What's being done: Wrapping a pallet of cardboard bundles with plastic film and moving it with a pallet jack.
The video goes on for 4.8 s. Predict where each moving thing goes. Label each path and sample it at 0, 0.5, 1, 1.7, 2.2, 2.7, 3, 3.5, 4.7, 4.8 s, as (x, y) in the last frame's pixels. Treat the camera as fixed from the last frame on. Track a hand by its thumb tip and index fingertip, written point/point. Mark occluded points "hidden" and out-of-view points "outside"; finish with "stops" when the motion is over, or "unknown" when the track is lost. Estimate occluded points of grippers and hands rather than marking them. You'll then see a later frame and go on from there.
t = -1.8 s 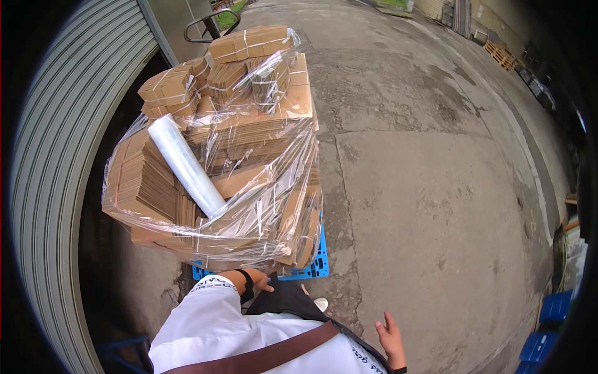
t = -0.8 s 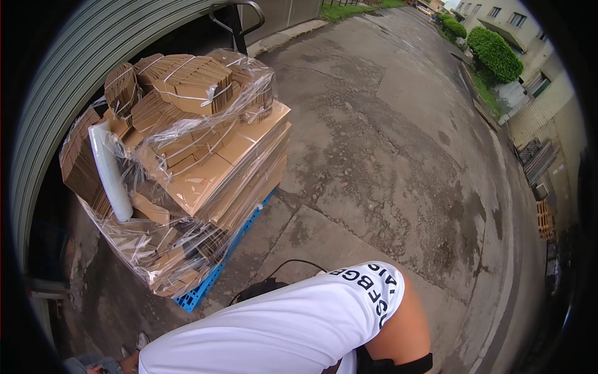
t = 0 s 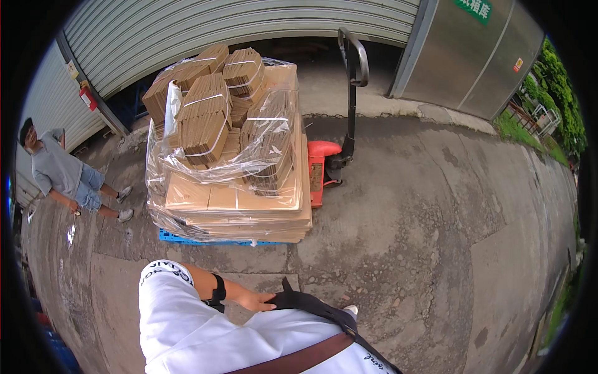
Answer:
red pallet jack with black handle: (329, 157) (329, 157) (329, 157) (343, 129) (355, 124) (376, 120) (375, 116) (353, 130) (354, 130) (358, 122)
left hand: (275, 307)/(280, 299) (376, 282)/(373, 283) (397, 200)/(401, 207) (347, 43)/(335, 52) (390, 47)/(385, 54) (457, 109)/(455, 114) (465, 138)/(464, 140) (453, 127)/(451, 131) (455, 130)/(450, 130) (454, 123)/(448, 123)
right hand: (376, 328)/(378, 315) (438, 233)/(432, 224) (410, 151)/(400, 143) (362, 43)/(348, 31) (384, 41)/(370, 39) (451, 97)/(441, 95) (461, 116)/(453, 116) (445, 110)/(440, 113) (447, 114)/(443, 116) (445, 106)/(440, 108)

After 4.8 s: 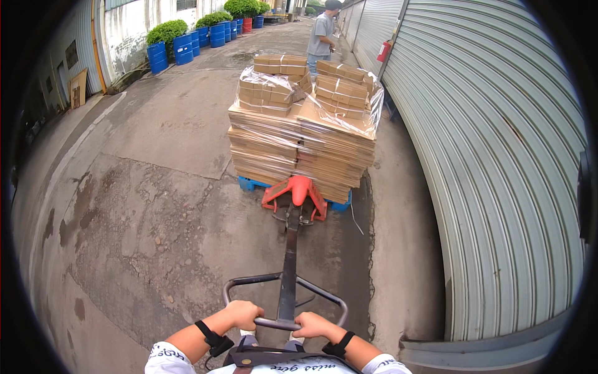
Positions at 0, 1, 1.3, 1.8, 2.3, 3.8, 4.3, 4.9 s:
left hand: (251, 327)/(258, 320) (270, 349)/(264, 342) (275, 314)/(270, 302) (269, 342)/(269, 339) (278, 336)/(278, 331) (278, 348)/(275, 343) (277, 317)/(267, 308) (261, 345)/(252, 337)
right hand: (294, 335)/(297, 329) (294, 350)/(302, 346) (297, 318)/(314, 314) (300, 346)/(308, 340) (305, 341)/(314, 336) (304, 349)/(314, 345) (308, 319)/(314, 317) (290, 346)/(294, 340)

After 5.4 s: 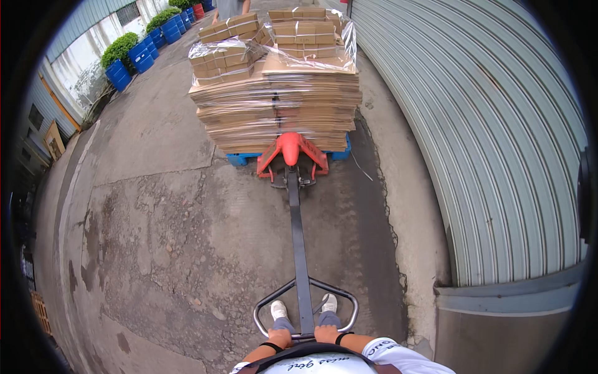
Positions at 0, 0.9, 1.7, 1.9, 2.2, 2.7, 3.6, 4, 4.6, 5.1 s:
red pallet jack with black handle: (292, 159) (285, 171) (282, 180) (286, 174) (296, 170) (289, 168) (303, 165) (298, 169) (296, 173) (286, 169)
left hand: (293, 341)/(283, 336) (297, 305)/(284, 293) (301, 253)/(287, 233) (305, 304)/(295, 287) (305, 330)/(291, 324) (304, 323)/(295, 314) (306, 338)/(297, 329) (299, 299)/(291, 278) (300, 245)/(285, 226) (300, 330)/(287, 325)
right hand: (315, 341)/(319, 328) (322, 304)/(336, 290) (317, 252)/(339, 237) (319, 300)/(337, 289) (321, 329)/(329, 315) (320, 321)/(336, 310) (320, 338)/(331, 329) (318, 294)/(334, 281) (317, 241)/(341, 230) (313, 328)/(331, 320)

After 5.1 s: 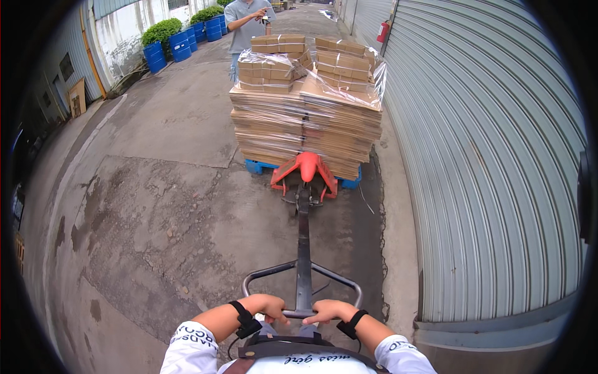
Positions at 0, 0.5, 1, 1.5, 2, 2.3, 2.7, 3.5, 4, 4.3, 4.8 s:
red pallet jack with black handle: (306, 178) (312, 176) (303, 185) (305, 184) (305, 183) (306, 181) (308, 184) (322, 187) (316, 181) (315, 180) (303, 184)
left hand: (289, 324)/(277, 320) (295, 329)/(289, 319) (317, 252)/(310, 236) (318, 265)/(301, 268) (317, 267)/(302, 270) (317, 267)/(303, 269) (313, 286)/(296, 291) (312, 250)/(290, 256) (294, 310)/(284, 297) (297, 301)/(294, 289) (297, 291)/(291, 281)
right hand: (303, 324)/(319, 321) (309, 329)/(323, 322) (325, 242)/(341, 256) (323, 259)/(338, 250) (321, 264)/(337, 251) (322, 263)/(336, 249) (316, 283)/(330, 269) (328, 244)/(342, 238) (307, 298)/(327, 304) (313, 293)/(334, 292) (320, 289)/(340, 292)

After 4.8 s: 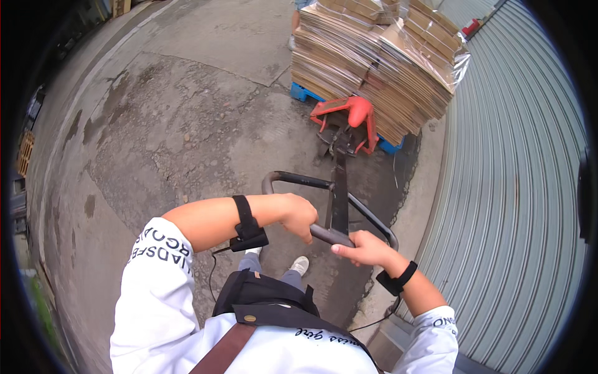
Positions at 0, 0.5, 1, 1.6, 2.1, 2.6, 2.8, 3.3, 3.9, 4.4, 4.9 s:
red pallet jack with black handle: (351, 123) (347, 120) (326, 123) (317, 111) (342, 116) (345, 117) (346, 119) (352, 119) (360, 125) (348, 123) (346, 127)
left hand: (305, 241)/(301, 228) (264, 281)/(263, 269) (282, 274)/(277, 267) (293, 244)/(292, 236) (266, 278)/(266, 273) (277, 281)/(275, 273) (273, 278)/(265, 272) (296, 270)/(287, 257) (309, 239)/(297, 224) (264, 280)/(261, 271) (281, 275)/(278, 263)
right hand: (333, 249)/(349, 258) (280, 286)/(294, 284) (308, 286)/(326, 288) (316, 258)/(338, 268) (290, 280)/(298, 278) (292, 288)/(299, 283) (280, 287)/(287, 283) (303, 270)/(311, 267) (318, 245)/(337, 247) (277, 288)/(284, 278) (291, 279)/(301, 274)

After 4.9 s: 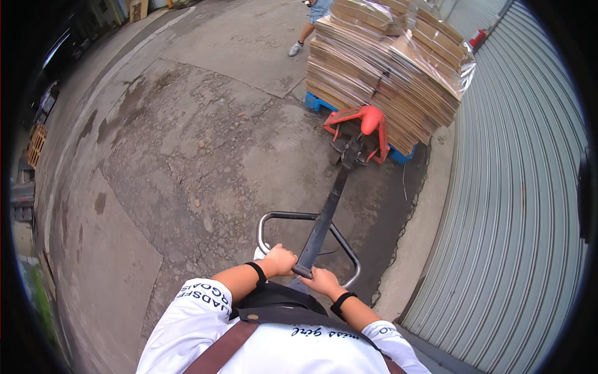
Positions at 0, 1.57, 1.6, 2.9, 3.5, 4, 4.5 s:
red pallet jack with black handle: (363, 132) (268, 88) (267, 86) (247, 46) (229, 31) (227, 11) outside
blue pallet of film-wrapped cardboard bundles: (387, 75) (282, 30) (281, 28) (281, 13) (264, 4) outside outside
left hand: (292, 276)/(290, 263) (137, 241)/(139, 242) (136, 240)/(138, 241) (145, 82)/(145, 86) (153, 49)/(152, 51) (182, 30)/(182, 33) (211, 15)/(212, 17)
right hand: (302, 280)/(312, 276) (258, 137)/(263, 141) (253, 134)/(261, 139) (218, 62)/(216, 63) (203, 40)/(201, 41) (202, 21)/(200, 22) (204, 7)/(203, 8)

